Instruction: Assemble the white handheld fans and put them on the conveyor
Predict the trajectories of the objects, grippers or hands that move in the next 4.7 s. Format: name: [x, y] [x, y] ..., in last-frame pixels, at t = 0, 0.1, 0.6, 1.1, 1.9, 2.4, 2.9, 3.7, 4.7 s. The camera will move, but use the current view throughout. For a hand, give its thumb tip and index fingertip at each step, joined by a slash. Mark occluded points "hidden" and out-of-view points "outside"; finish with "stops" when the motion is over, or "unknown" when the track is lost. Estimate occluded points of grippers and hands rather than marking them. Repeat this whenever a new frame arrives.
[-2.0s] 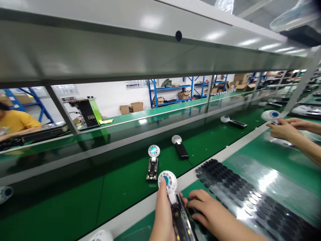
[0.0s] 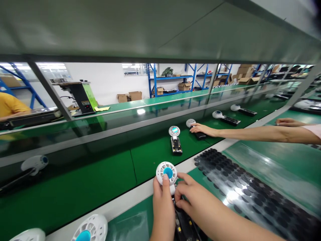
white handheld fan with black handle: [172, 194] [172, 194] [175, 193] [182, 179] [164, 178] [147, 137] [189, 122] stops
white handheld fan with black handle: [175, 140] [175, 140] [175, 140] [175, 140] [192, 131] [186, 153] [163, 192] [167, 204] [172, 211]
left hand: [164, 173]/[165, 172] [164, 173]/[164, 172] [165, 174]/[166, 171] [189, 187]/[175, 169] [169, 179]/[161, 166] [156, 133]/[142, 128] [152, 168]/[170, 182] [160, 178]/[170, 188] [164, 179]/[168, 180]
right hand: [183, 202]/[175, 207] [183, 203]/[175, 208] [188, 218]/[179, 177] [193, 211]/[193, 167] [191, 137]/[193, 134] [191, 172]/[192, 163] [186, 189]/[183, 192] [184, 186]/[185, 192] [181, 201]/[177, 196]

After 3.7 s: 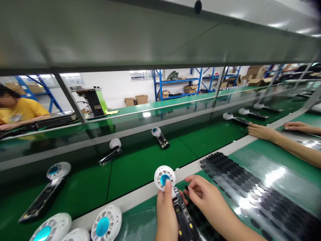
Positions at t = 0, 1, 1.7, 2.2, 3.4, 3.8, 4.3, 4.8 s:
white handheld fan with black handle: [175, 201] [175, 206] [176, 203] [176, 200] [177, 203] [180, 195] [191, 132] [203, 129]
white handheld fan with black handle: [111, 152] [111, 152] [111, 152] [111, 152] [111, 152] [111, 152] [162, 132] [168, 144]
left hand: [167, 177]/[177, 187] [171, 178]/[175, 180] [173, 179]/[177, 183] [171, 180]/[178, 183] [168, 182]/[175, 181] [158, 176]/[154, 169] [162, 137]/[159, 133] [173, 146]/[171, 145]
right hand: [190, 186]/[191, 192] [188, 198]/[183, 194] [191, 204]/[187, 205] [190, 202]/[182, 202] [184, 213]/[175, 191] [183, 208]/[175, 185] [182, 148]/[181, 142] [185, 195]/[179, 195]

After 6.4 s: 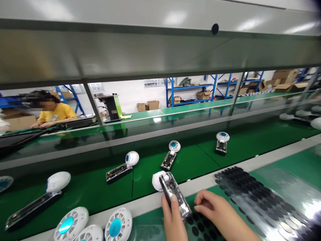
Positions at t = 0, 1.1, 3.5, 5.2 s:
white handheld fan with black handle: [171, 192] [196, 200] [146, 156] [198, 137]
white handheld fan with black handle: [171, 155] [171, 155] [210, 141] [174, 213]
left hand: [171, 194]/[168, 190] [187, 206]/[186, 195] [149, 151]/[147, 151] [164, 187]/[179, 200]
right hand: [198, 207]/[199, 209] [201, 196]/[202, 205] [202, 153]/[204, 149] [195, 213]/[193, 217]

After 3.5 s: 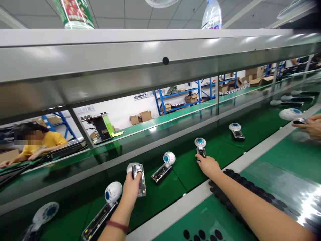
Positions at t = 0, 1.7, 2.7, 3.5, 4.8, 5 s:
white handheld fan with black handle: [137, 178] [274, 132] stops
white handheld fan with black handle: [201, 147] outside outside outside [157, 184] [155, 179]
white handheld fan with black handle: [164, 167] [164, 167] [164, 167] [164, 167] [164, 167] [213, 142]
left hand: [140, 171]/[139, 171] [158, 213]/[177, 224] [178, 219]/[180, 217] [176, 219]/[178, 218] unknown
right hand: [196, 160]/[197, 156] [197, 236]/outside outside outside [205, 153]/[206, 147] [205, 152]/[206, 148]

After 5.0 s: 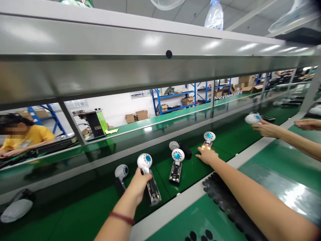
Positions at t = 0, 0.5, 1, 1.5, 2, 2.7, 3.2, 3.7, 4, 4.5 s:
white handheld fan with black handle: [149, 177] [203, 140] stops
white handheld fan with black handle: [207, 143] [203, 143] [170, 207] [163, 216] [166, 217] [164, 232] outside [160, 240] outside outside
left hand: [151, 175]/[148, 167] [171, 171]/[170, 165] [182, 201]/[167, 185] [174, 213]/[158, 196] [175, 215]/[160, 198] [161, 207]/[171, 209] [160, 204]/[175, 208] [161, 208]/[172, 210] [161, 209]/[173, 213] [160, 208]/[171, 207]
right hand: [199, 153]/[200, 149] [204, 154]/[203, 153] [212, 224]/[201, 211] outside [200, 237]/[194, 237] [200, 222]/[205, 229] [180, 233]/outside [176, 236]/outside [174, 235]/outside [176, 237]/outside

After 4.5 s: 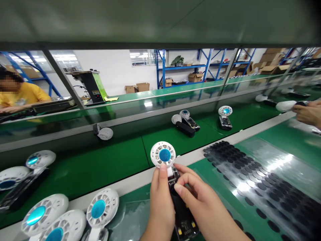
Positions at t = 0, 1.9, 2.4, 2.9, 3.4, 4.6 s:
white handheld fan with black handle: [173, 186] [168, 151] [155, 122] [171, 123] stops
white handheld fan with black handle: [183, 125] [199, 117] [195, 129] [168, 180] [179, 188] [183, 190]
left hand: [163, 162]/[171, 163] [167, 154]/[160, 149] [169, 124]/[166, 122] [154, 159]/[174, 171] [167, 165]/[182, 180] [174, 170]/[181, 170]
right hand: [177, 184]/[179, 195] [200, 121]/[200, 118] [210, 147]/[201, 139] [208, 212]/[195, 179] [209, 186]/[202, 188] [189, 196]/[191, 201]

